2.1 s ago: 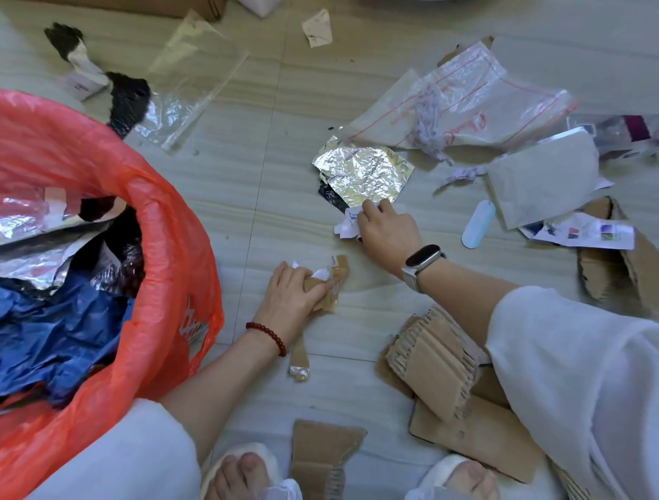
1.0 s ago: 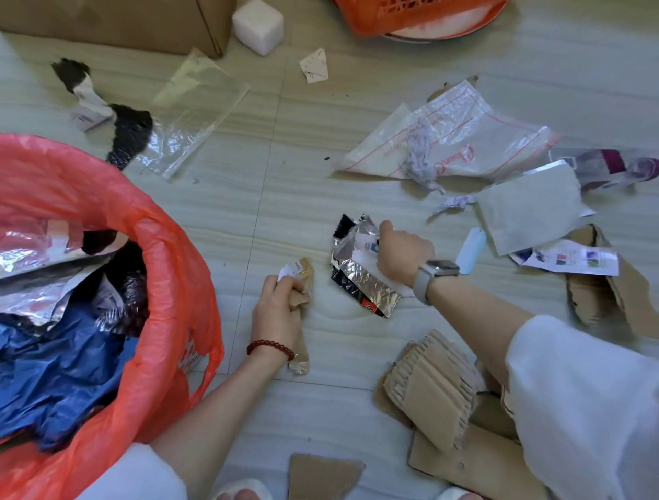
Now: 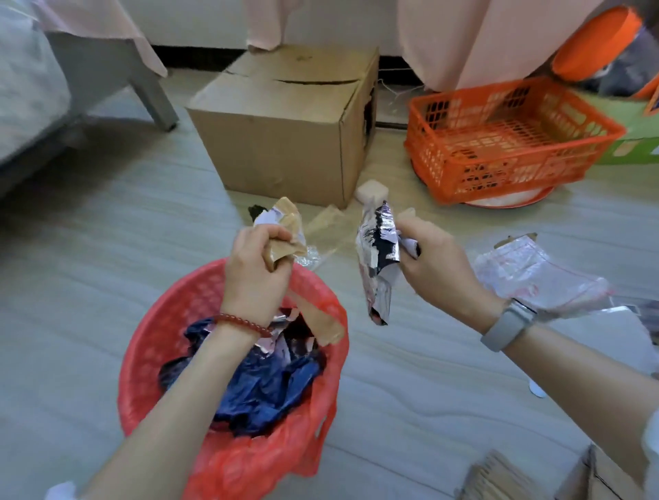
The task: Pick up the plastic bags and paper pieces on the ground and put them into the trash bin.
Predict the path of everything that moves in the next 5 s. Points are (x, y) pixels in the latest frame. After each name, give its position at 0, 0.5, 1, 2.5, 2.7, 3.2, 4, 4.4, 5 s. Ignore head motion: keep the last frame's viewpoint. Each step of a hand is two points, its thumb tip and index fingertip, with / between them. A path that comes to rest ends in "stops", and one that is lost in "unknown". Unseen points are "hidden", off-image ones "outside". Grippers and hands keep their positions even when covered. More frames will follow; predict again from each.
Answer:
crumpled brown tape with paper: (283, 232) (204, 350) hidden hidden hidden hidden hidden hidden hidden
silver foil wrapper: (378, 258) (242, 337) (242, 337) hidden hidden hidden hidden hidden hidden
left hand: (283, 258)/(290, 238) (170, 324)/(189, 313) (179, 320)/(172, 293) outside outside outside outside outside outside
right hand: (385, 235)/(372, 228) (238, 378)/(213, 319) (234, 409)/(213, 360) outside outside outside outside outside outside

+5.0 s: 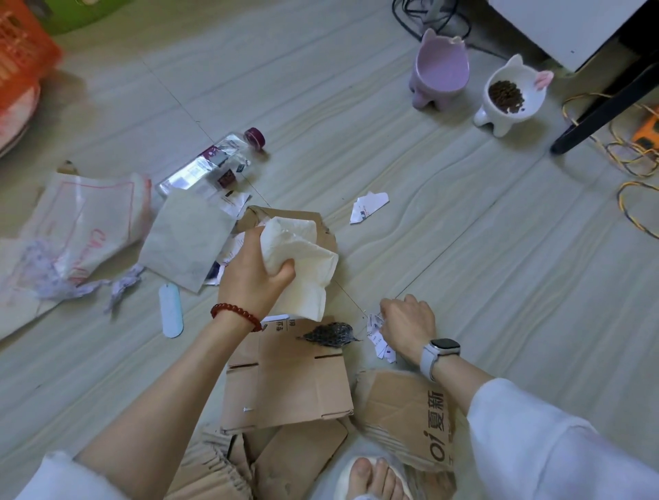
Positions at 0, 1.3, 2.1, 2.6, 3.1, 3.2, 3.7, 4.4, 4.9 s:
white paper tissue: (301, 266) (196, 230) hidden outside outside outside outside hidden hidden
torn printed paper scraps: (380, 338) (322, 198) hidden hidden hidden hidden outside hidden hidden
torn white paper scrap: (368, 206) (320, 207) hidden hidden hidden hidden hidden hidden hidden
left hand: (291, 256)/(274, 225) (182, 229)/(140, 196) unknown
right hand: (393, 318)/(386, 312) (340, 185)/(345, 192) unknown

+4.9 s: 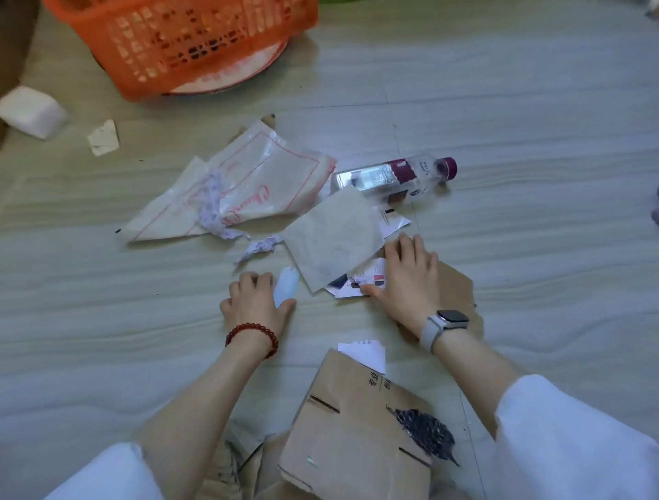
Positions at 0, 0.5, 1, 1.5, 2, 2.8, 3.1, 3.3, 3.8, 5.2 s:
light blue oval tag: (285, 286) (257, 265) (223, 241) (300, 252) (305, 279) (321, 284) (278, 282) (245, 290) (240, 314) (215, 347)
translucent white plastic pouch: (333, 237) (333, 237) (282, 243) (280, 251) (264, 284) (276, 274) (243, 296) (225, 302) (227, 337) (188, 383)
white printed paper label: (362, 280) (413, 281) (368, 259) (364, 271) (363, 248) (389, 282) (340, 313) (335, 301) hidden hidden
dark blue card with paper scraps: hidden (369, 282) (353, 275) (359, 273) (355, 250) (368, 278) (325, 310) (320, 303) (363, 350) (336, 370)
folded brown cardboard piece: (451, 297) (487, 294) (490, 286) stops
left hand: (291, 294)/(269, 274) (277, 301)/(279, 289) (222, 254)/(217, 227) (297, 263)/(298, 235) (288, 303)/(285, 281) (298, 285)/(311, 274) (272, 285)/(269, 256) (230, 298)/(243, 261) (247, 312)/(243, 307) (223, 348)/(214, 330)
right hand: (362, 282)/(389, 244) (410, 295)/(411, 285) (344, 290)/(366, 250) (391, 277)/(380, 268) (378, 250)/(370, 241) (372, 275)/(373, 272) (339, 304)/(335, 289) (336, 297)/(329, 289) (365, 350)/(364, 321) (345, 378)/(347, 373)

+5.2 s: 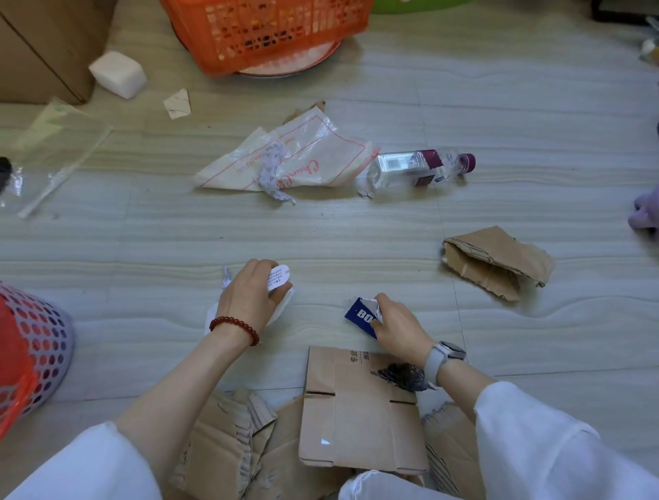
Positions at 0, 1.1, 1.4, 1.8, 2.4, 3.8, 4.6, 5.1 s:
translucent white plastic pouch: (252, 304) outside stops
dark blue card with paper scraps: (364, 315) outside stops
white plastic bag with red print: (290, 157) (290, 157) (290, 157) (290, 157) (290, 157) (289, 181) (249, 191) (254, 191)
small brown cardboard scrap: (309, 108) (309, 108) (309, 108) (309, 108) (309, 108) (309, 108) (309, 108) (298, 125)
left hand: (287, 276)/(277, 264) outside outside outside (281, 254)/(286, 226) (260, 201)/(269, 199) (272, 200)/(258, 201) (272, 201)/(248, 180)
right hand: (375, 316)/(377, 312) outside outside outside (345, 308)/(351, 278) (358, 198)/(362, 203) (324, 137)/(316, 130) (296, 125)/(314, 117)

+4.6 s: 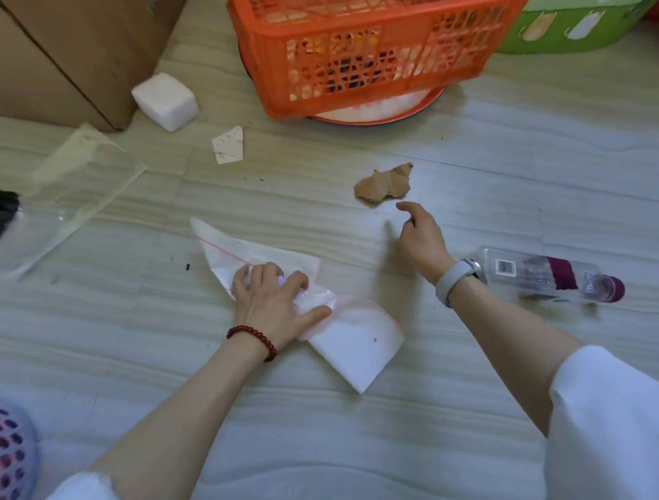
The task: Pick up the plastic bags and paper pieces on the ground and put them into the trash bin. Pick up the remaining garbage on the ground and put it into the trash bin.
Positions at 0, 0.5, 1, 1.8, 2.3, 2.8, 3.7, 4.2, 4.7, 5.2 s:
white plastic bag with red print: (304, 304) (310, 303) (309, 307) hidden outside outside stops
small brown cardboard scrap: (383, 185) (373, 187) (412, 294) (371, 296) (345, 297) stops
trash bin with red liner: (14, 448) (14, 448) (14, 448) (14, 448) (14, 448) (14, 448) outside hidden hidden hidden
left hand: (330, 306)/(308, 291) (329, 301)/(299, 255) (294, 313)/(308, 297) unknown
right hand: (410, 218)/(398, 202) (372, 192)/(396, 181) (409, 304)/(417, 313) outside unknown

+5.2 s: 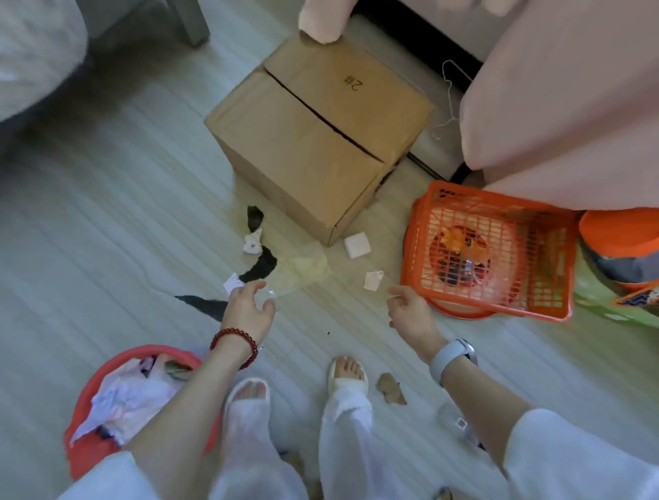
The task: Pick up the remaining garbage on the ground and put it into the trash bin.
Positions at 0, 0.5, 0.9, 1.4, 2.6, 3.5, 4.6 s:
clear plastic bag: (299, 268) (299, 268) (299, 268) (299, 268) hidden hidden (94, 439)
crumpled white paper scrap: (252, 242) (252, 242) (266, 243) hidden hidden hidden hidden
small black bubble wrap scrap: (254, 218) (254, 218) (254, 218) (254, 218) (248, 215) (270, 246) (165, 357)
white foam block: (356, 245) (356, 245) (356, 245) (355, 246) (255, 238) (271, 262) (184, 387)
torn white label paper: (233, 283) (233, 283) (233, 283) (233, 283) (238, 290) (242, 287) (121, 442)
left hand: (270, 300)/(265, 284) (277, 274)/(258, 244) (272, 262)/(267, 241) (265, 261)/(271, 245) (235, 278)/(225, 285) (243, 297)/(239, 292) (111, 450)/(104, 433)
right hand: (394, 301)/(385, 290) (360, 288)/(363, 265) (367, 282)/(362, 272) (358, 248)/(365, 238) (250, 246)/(249, 223) (266, 270)/(265, 250) (148, 418)/(156, 372)

